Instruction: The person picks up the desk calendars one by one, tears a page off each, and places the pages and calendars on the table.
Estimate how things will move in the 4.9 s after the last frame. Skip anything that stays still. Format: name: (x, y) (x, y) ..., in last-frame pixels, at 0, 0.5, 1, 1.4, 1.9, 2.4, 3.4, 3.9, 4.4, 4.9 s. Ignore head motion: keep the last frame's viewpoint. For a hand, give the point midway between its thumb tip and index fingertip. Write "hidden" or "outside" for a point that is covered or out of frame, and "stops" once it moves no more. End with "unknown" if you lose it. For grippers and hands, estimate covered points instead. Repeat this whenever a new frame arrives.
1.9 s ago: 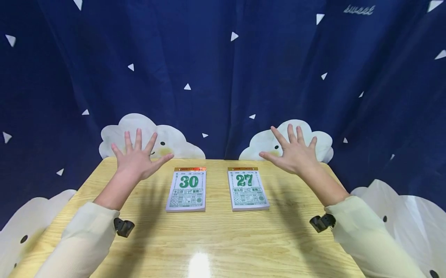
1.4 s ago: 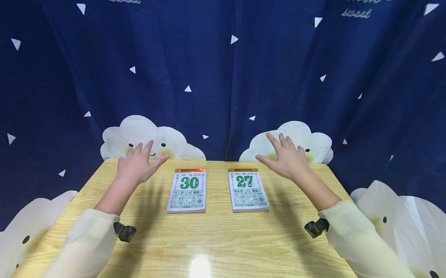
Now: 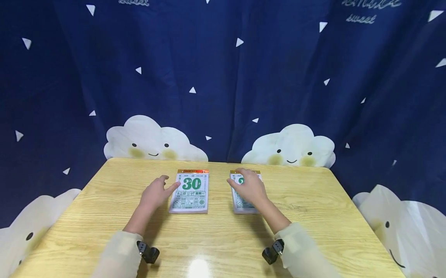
tear-off calendar with red and gold binding: (190, 192) (190, 192) (190, 192) (190, 191) (190, 191) (191, 191) (189, 190) (197, 184) (204, 183) (210, 182)
calendar page with green number 30: (190, 193) (190, 193) (190, 193) (190, 192) (190, 192) (191, 192) (189, 193) (197, 186) (205, 186) (211, 184)
left hand: (175, 180) (177, 189) (177, 192) (179, 194) (180, 196) (179, 196) (180, 183) (184, 176) (194, 173) (200, 173)
right hand: (234, 175) (219, 187) (211, 192) (210, 194) (207, 194) (207, 194) (209, 193) (217, 188) (226, 188) (232, 186)

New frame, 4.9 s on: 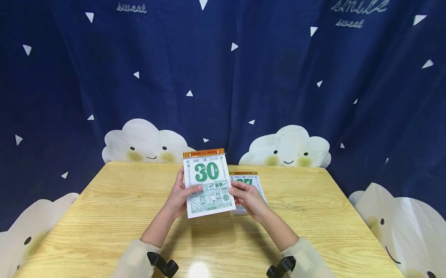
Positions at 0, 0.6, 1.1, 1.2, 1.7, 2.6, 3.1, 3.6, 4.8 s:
tear-off calendar with red and gold binding: (208, 182) (213, 181) (221, 181) (223, 181) (228, 179) (227, 179) stops
calendar page with green number 30: (208, 185) (213, 184) (221, 184) (223, 184) (229, 183) (227, 183) stops
left hand: (197, 174) (203, 173) (211, 171) (213, 171) (218, 170) (216, 169) stops
right hand: (230, 186) (236, 187) (244, 187) (246, 187) (252, 186) (248, 181) (232, 193) (216, 208) (215, 205)

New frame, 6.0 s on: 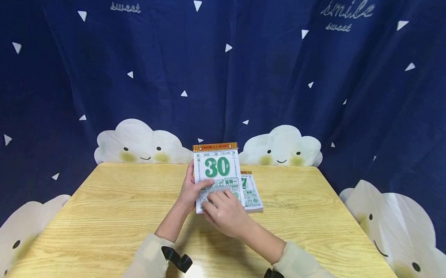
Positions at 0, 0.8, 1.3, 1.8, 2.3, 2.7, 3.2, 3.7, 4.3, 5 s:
calendar page with green number 30: (218, 180) (218, 181) (218, 180) (218, 180) (219, 179) (221, 177) (223, 174) (225, 173) (226, 173) (229, 172)
right hand: (206, 207) (211, 201) (218, 192) (224, 185) (230, 179) (236, 173) (239, 170) (242, 169) (244, 168) (248, 168)

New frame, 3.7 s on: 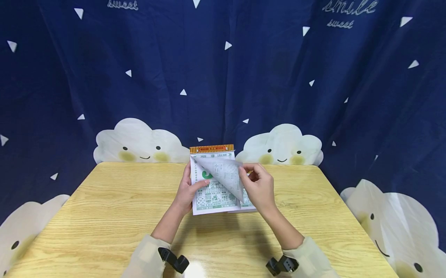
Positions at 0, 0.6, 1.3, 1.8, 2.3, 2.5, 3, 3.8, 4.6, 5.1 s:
calendar page with green number 30: (224, 174) (225, 173) (228, 172) (229, 169) (230, 168) (231, 168) (232, 163) stops
right hand: (242, 169) (243, 169) (248, 168) (247, 163) (249, 161) (250, 162) (255, 159) (255, 159) (258, 158) (261, 158)

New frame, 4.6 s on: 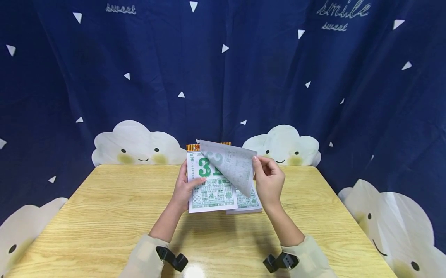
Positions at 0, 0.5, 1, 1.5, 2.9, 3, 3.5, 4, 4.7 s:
calendar page with green number 30: (232, 162) (233, 163) (235, 159) (237, 159) (242, 157) (242, 157) (244, 157) stops
right hand: (256, 158) (258, 158) (260, 157) (263, 156) (271, 156) (271, 156) (274, 156) stops

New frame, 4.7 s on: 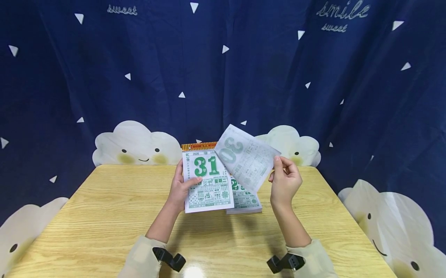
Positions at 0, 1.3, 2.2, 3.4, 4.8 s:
calendar page with green number 30: (247, 157) (251, 155) (253, 154) (256, 149) (258, 148)
right hand: (278, 157) (283, 158) (286, 158) (291, 157) (294, 157)

